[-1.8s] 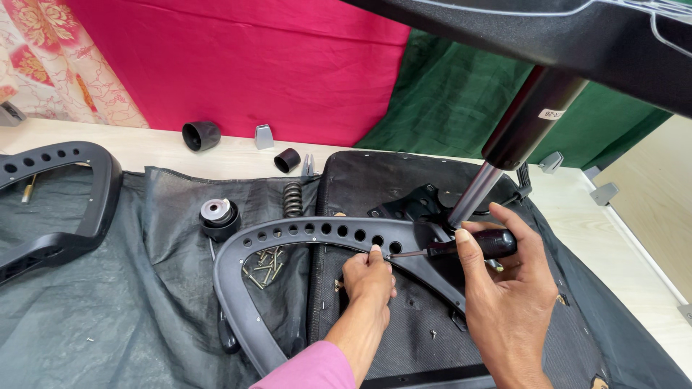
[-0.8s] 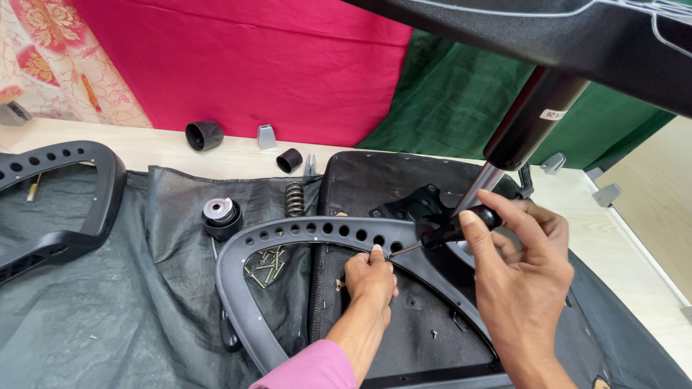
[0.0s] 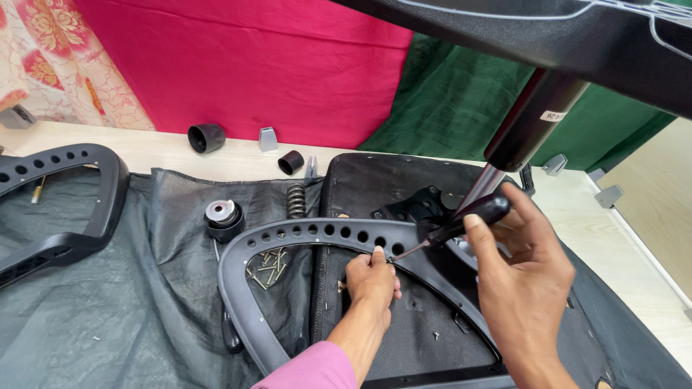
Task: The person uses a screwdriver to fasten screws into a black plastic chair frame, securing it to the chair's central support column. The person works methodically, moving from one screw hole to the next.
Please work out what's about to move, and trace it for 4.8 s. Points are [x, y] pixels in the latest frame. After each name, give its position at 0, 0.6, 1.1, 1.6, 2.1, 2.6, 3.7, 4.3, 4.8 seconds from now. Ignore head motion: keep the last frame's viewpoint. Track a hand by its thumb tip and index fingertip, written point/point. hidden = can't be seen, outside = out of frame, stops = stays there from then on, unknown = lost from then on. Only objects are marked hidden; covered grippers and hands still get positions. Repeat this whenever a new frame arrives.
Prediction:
black-handled screwdriver: [456, 226] [461, 236] [459, 254] [470, 285] [516, 293] [525, 291] [371, 228] [359, 212] [319, 207]
black plastic chair armrest frame: [409, 241] [407, 253] [407, 253] [407, 253] [407, 253] [407, 253] [399, 260] [389, 251] [352, 244]
small silver screw: [391, 259] [382, 265] [371, 277] [393, 296] [415, 316] [439, 337] hidden hidden hidden
left hand: [378, 245]/[390, 264] [385, 275]/[374, 239] [371, 281]/[369, 269] [350, 286]/[350, 279] [433, 339]/[425, 311] [418, 358]/[403, 329] [303, 236]/[320, 244] [303, 237]/[320, 248] [304, 240]/[321, 250]
right hand: [469, 221]/[503, 182] [484, 231]/[517, 198] [486, 249]/[521, 215] [493, 285]/[529, 253] [540, 296]/[586, 268] [551, 294]/[591, 263] [380, 226]/[411, 193] [370, 206]/[395, 176] [315, 215]/[325, 179]

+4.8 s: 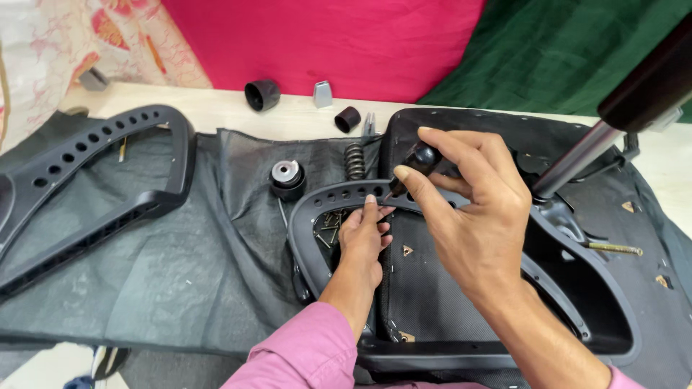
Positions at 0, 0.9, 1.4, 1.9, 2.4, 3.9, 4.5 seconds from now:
black-handled screwdriver: [413, 168] [420, 178] [439, 174] [448, 188] [452, 186] [454, 174] [453, 181]
black plastic chair armrest frame: [419, 204] [437, 205] [486, 226] [468, 223] [473, 229] [456, 214] [466, 225]
left hand: [371, 198]/[389, 209] [371, 195]/[387, 204] [385, 197]/[399, 210] [379, 187]/[386, 210] [389, 193]/[403, 217] [401, 207]/[401, 208] [414, 206]/[413, 212]
right hand: [406, 176]/[423, 136] [424, 176]/[435, 136] [457, 167]/[468, 121] [459, 191]/[469, 153] [469, 190]/[485, 154] [464, 177]/[477, 139] [470, 167]/[488, 138]

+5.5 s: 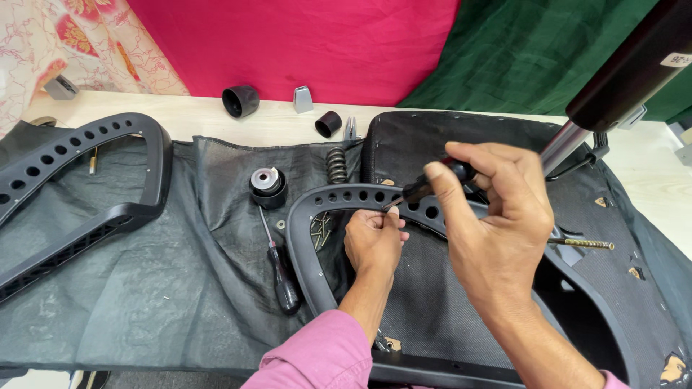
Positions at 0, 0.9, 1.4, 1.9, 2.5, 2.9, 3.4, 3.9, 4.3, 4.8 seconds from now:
black-handled screwdriver: [422, 185] [431, 168] [427, 172] [431, 175] [428, 177] [428, 178] [435, 172] [458, 196] [450, 195] [469, 175]
black plastic chair armrest frame: [441, 220] [446, 226] [440, 224] [444, 226] [442, 223] [442, 224] [440, 223] [435, 224] [458, 231] [476, 238]
right hand: [433, 170]/[452, 144] [451, 169]/[470, 131] [428, 176]/[451, 137] [445, 171]/[468, 130] [441, 169]/[461, 137] [440, 165]/[464, 126] [455, 176]/[478, 127] [425, 175]/[464, 129] [457, 181]/[474, 156] [478, 165]/[535, 126]

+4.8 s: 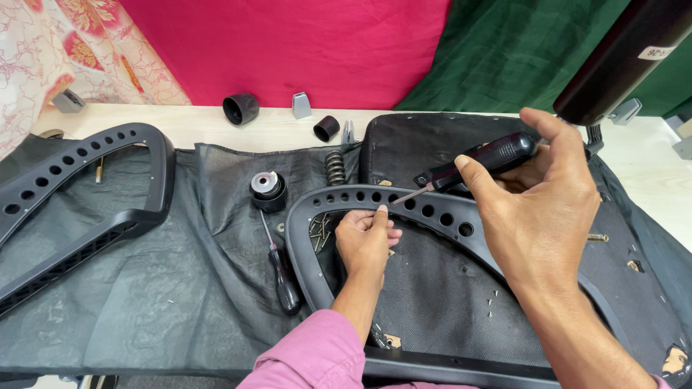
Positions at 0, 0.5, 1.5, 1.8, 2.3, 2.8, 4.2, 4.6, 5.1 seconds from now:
black-handled screwdriver: [460, 171] [444, 180] [443, 181] [431, 186] [428, 176] [420, 182] [463, 188] [587, 208] [567, 228]
black plastic chair armrest frame: [474, 234] [455, 227] [454, 227] [447, 224] [453, 225] [448, 226] [475, 236] [484, 237] [484, 237]
left hand: [382, 207]/[385, 213] [374, 207]/[385, 215] [374, 207]/[385, 215] [374, 206]/[386, 215] [373, 206]/[384, 215] [375, 208]/[385, 216] [401, 216]/[398, 215] [482, 289]/[475, 283] [460, 294]/[453, 273]
right hand: [467, 161]/[522, 121] [446, 173]/[485, 135] [444, 175]/[484, 142] [430, 181]/[456, 144] [453, 179]/[476, 131] [426, 182]/[446, 134] [475, 176]/[507, 132] [621, 191]/[673, 157] [591, 211]/[646, 172]

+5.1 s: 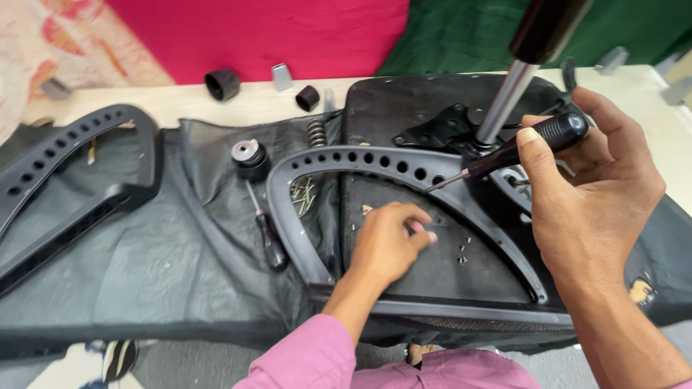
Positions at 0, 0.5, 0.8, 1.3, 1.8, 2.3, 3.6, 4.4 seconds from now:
black-handled screwdriver: [508, 155] [330, 153] [293, 146] [293, 146] [290, 145] [280, 149] [268, 137] [257, 151]
black plastic chair armrest frame: [450, 186] [450, 186] [383, 168] [380, 166] [440, 178] [442, 178] [445, 173] [448, 178]
left hand: [431, 239]/[425, 220] [266, 165]/[251, 167] [276, 163]/[285, 168] [291, 185]/[281, 172] [291, 187]/[280, 175] stops
right hand: [526, 135]/[576, 94] [337, 152]/[356, 119] [293, 150]/[311, 118] [293, 142]/[311, 112] [292, 144]/[308, 113] [267, 149]/[301, 135] [263, 153]/[262, 104] [270, 164]/[259, 122]

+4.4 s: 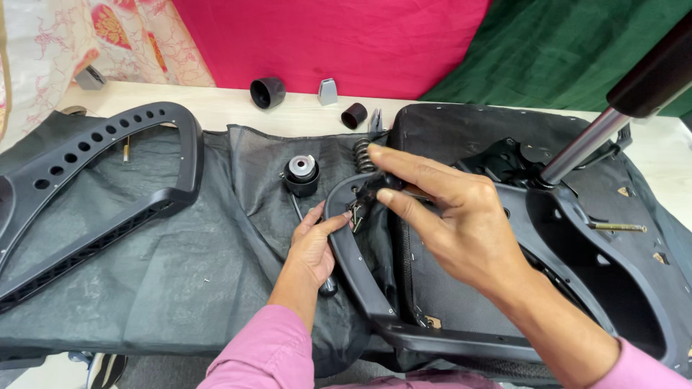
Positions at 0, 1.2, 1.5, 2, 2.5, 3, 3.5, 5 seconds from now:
black-handled screwdriver: [373, 188] [386, 174] [380, 169] [379, 174] [366, 175] [370, 173] [373, 168] [363, 300]
right hand: [386, 202]/[380, 158] [389, 164]/[401, 123] [378, 168]/[395, 125] [386, 164]/[404, 133] [372, 177]/[385, 137] [378, 187]/[381, 139] [386, 171]/[389, 136] [355, 264]/[356, 242]

